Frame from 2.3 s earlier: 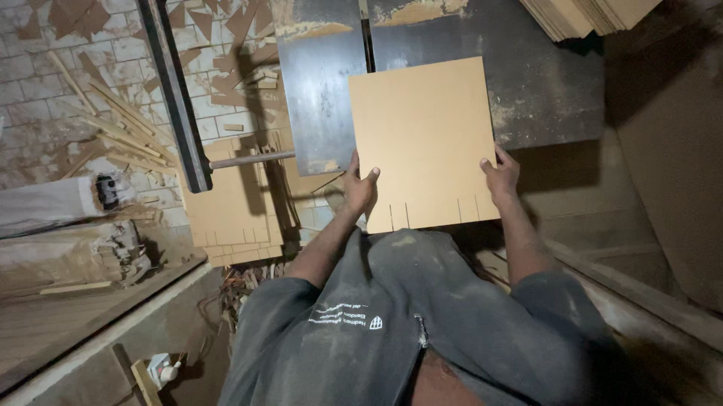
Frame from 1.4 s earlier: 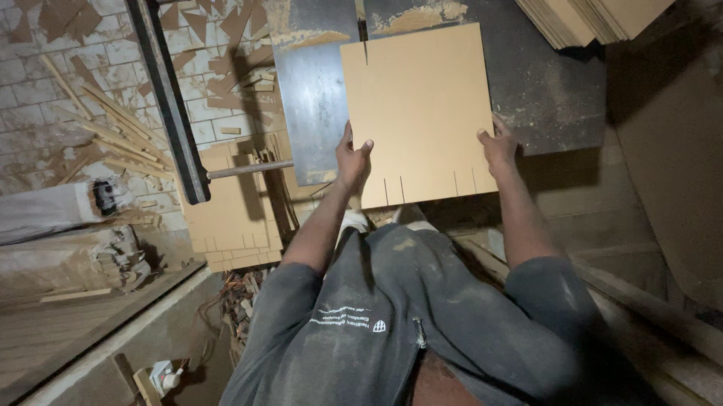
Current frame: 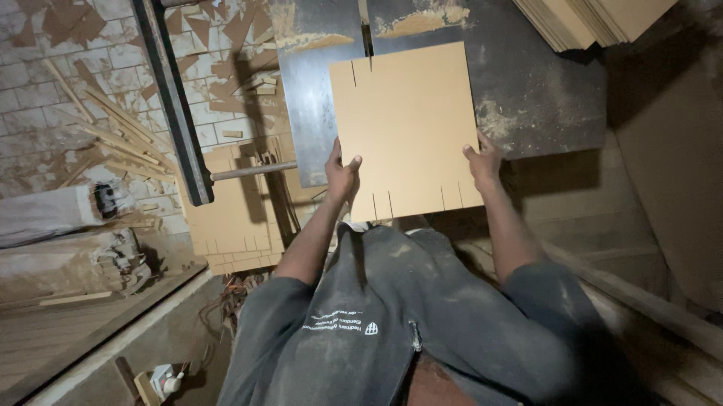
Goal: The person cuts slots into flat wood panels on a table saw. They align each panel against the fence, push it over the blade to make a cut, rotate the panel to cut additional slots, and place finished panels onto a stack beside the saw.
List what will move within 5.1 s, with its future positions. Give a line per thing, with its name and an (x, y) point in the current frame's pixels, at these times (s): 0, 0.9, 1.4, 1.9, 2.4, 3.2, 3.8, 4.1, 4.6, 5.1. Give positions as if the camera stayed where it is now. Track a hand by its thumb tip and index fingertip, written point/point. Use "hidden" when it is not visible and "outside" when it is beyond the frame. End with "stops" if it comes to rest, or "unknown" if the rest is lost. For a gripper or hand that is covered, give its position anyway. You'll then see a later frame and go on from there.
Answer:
slotted tan wood panels: (407, 131) (372, 171) (359, 157) (354, 129) (360, 163) (344, 158) (339, 126) (349, 159) (341, 126) (363, 158)
left hand: (362, 155)/(348, 128) (328, 200)/(313, 181) (316, 184)/(300, 159) (312, 155)/(293, 126) (313, 189)/(299, 168) (298, 186)/(283, 162) (294, 151)/(275, 125) (302, 182)/(291, 164) (345, 161)/(310, 149) (298, 154)/(259, 129)
right hand: (461, 142)/(474, 123) (429, 186)/(437, 166) (416, 170)/(425, 150) (411, 139)/(421, 118) (414, 175)/(423, 154) (400, 169)/(408, 149) (395, 132)/(405, 111) (403, 167)/(410, 152) (421, 142)/(393, 113) (415, 159)/(388, 143)

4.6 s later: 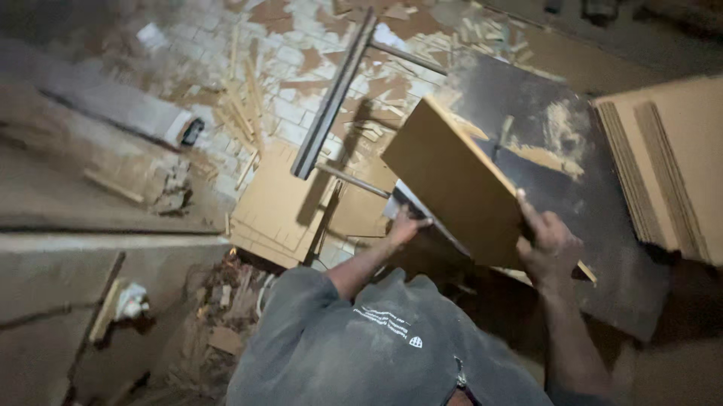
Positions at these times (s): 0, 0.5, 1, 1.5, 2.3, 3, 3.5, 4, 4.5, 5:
slotted tan wood panels: (458, 186) (464, 218) (474, 218) (470, 220) (480, 210) (504, 262) (514, 243) (517, 233) (485, 239) (496, 216)
left hand: (433, 215)/(408, 190) (411, 185)/(396, 151) (412, 183)/(398, 152) (385, 162)/(403, 156) (408, 189)/(399, 163) (451, 245)/(450, 218) (462, 227)/(458, 199) (465, 216)/(460, 188) (431, 225)/(429, 199) (446, 202)/(445, 175)
right hand: (524, 232)/(522, 196) (506, 243)/(499, 216) (544, 258)/(569, 245) (531, 240)/(526, 236) (524, 255)/(538, 252) (553, 299)/(572, 290) (563, 277)/(584, 270) (565, 271)/(587, 263) (532, 273)/(553, 264) (544, 247)/(567, 242)

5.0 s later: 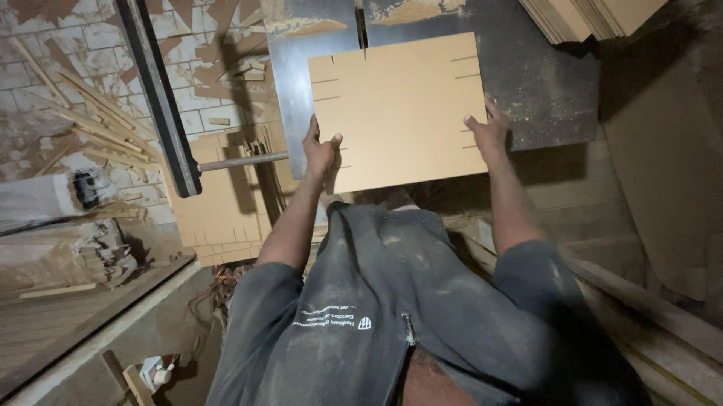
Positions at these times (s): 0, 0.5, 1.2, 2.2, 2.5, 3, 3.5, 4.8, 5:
slotted tan wood panels: (400, 113) (383, 159) (349, 129) (323, 147) (319, 139) (315, 157) (271, 167) (407, 109) (407, 105)
left hand: (342, 131)/(324, 103) (324, 175)/(312, 156) (290, 152)/(271, 123) (267, 170)/(245, 144) (262, 163)/(241, 135) (254, 176)/(230, 144) (299, 179)/(326, 138) (311, 112)/(295, 83) (307, 111)/(293, 80)
right hand: (461, 114)/(482, 94) (446, 165)/(458, 146) (415, 130)/(425, 106) (393, 147)/(404, 125) (388, 137)/(399, 113) (386, 160)/(393, 143) (335, 152)/(343, 146) (459, 108)/(471, 86) (467, 105)/(481, 83)

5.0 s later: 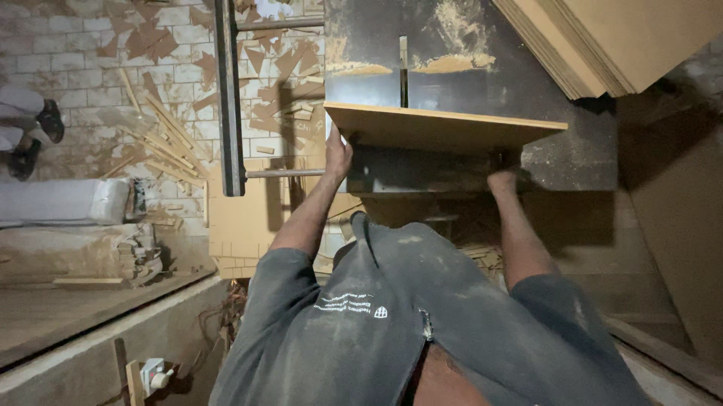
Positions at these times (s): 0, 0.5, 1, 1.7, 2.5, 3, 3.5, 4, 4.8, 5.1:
slotted tan wood panels: (437, 132) (435, 190) (457, 180) (456, 164) (427, 179) (428, 157) (418, 192) (381, 182) (379, 186) (355, 188)
left hand: (351, 128)/(343, 101) (379, 178)/(368, 157) (400, 166)/(393, 146) (401, 147)/(394, 128) (372, 163)/(365, 143) (375, 138)/(363, 118) (361, 176)/(350, 155) (329, 166)/(318, 145) (325, 167)/(312, 147) (302, 174)/(289, 157)
right hand: (491, 140)/(504, 122) (496, 189)/(513, 174) (517, 169)/(533, 154) (517, 149)/(533, 135) (487, 169)/(505, 153) (485, 141)/(502, 123) (473, 184)/(486, 170) (442, 174)/(453, 157) (439, 175)/(447, 157) (417, 175)/(428, 157)

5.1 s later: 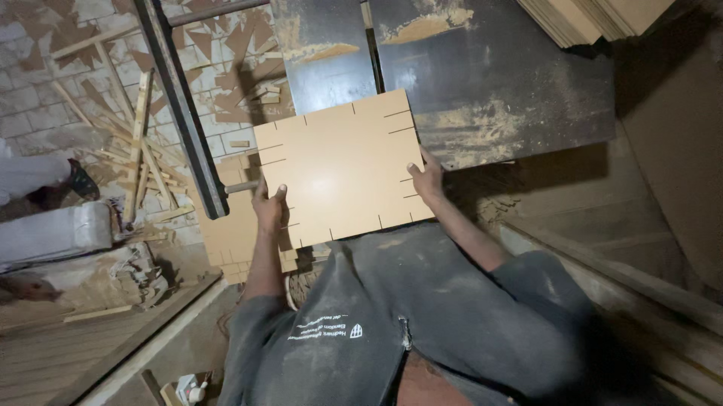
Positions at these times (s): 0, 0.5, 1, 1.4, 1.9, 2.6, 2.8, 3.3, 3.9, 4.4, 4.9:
slotted tan wood panels: (342, 169) (338, 149) (350, 181) (317, 231) (319, 269) (238, 223) stops
plain tan wood panels: (638, 12) (638, 12) (638, 12) (638, 12) (638, 12) (638, 12) (638, 12) (638, 12) (638, 12) (638, 12) outside
left hand: (285, 183)/(267, 166) (282, 162)/(263, 141) (280, 216)/(267, 203) (271, 303)/(269, 302) (292, 349)/(288, 350) (303, 283)/(303, 282) (326, 274)/(326, 274) (325, 266)/(320, 261) (355, 265)/(347, 259) (352, 274)/(344, 267) (349, 280)/(342, 272)
right hand: (407, 161)/(415, 139) (400, 141)/(409, 118) (403, 178)/(404, 155) (350, 201)/(340, 191) (289, 240)/(289, 241) (349, 205)/(345, 193) (438, 150)/(441, 142) (576, 83)/(587, 87) (632, 8)/outside (635, 12)/(647, 13) (642, 22)/(640, 20)

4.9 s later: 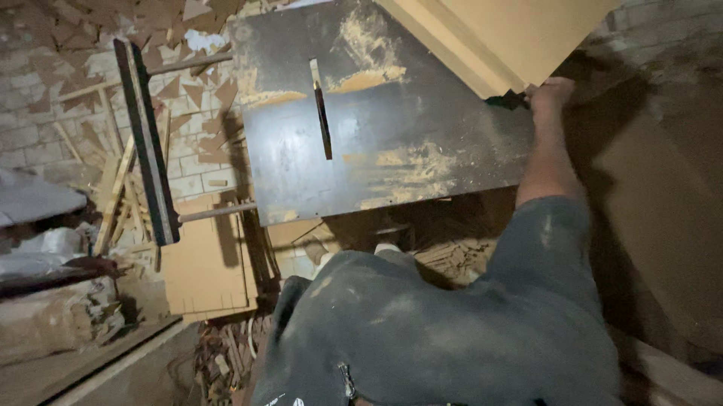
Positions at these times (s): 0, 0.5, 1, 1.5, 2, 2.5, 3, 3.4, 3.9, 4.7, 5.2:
plain tan wood panels: (531, 32) (527, 18) (501, 26) (449, 103) (333, 94) (359, 151) (341, 164) (339, 169) (343, 174) (345, 168) (344, 166)
left hand: (291, 314)/(287, 307) (294, 320)/(292, 309) (299, 314)/(294, 308) (335, 201)/(332, 186) (275, 151)/(268, 147) (277, 197)/(273, 173) (275, 189)/(257, 170) (281, 190)/(253, 171) (279, 203)/(257, 175) stops
right hand: (538, 78)/(536, 77) (542, 66)/(543, 72) (511, 138)/(509, 128) (467, 190)/(468, 165) (404, 192)/(418, 158) (423, 147)/(419, 143) (388, 161)/(399, 141) (383, 171)/(396, 143) (377, 176)/(398, 146) stops

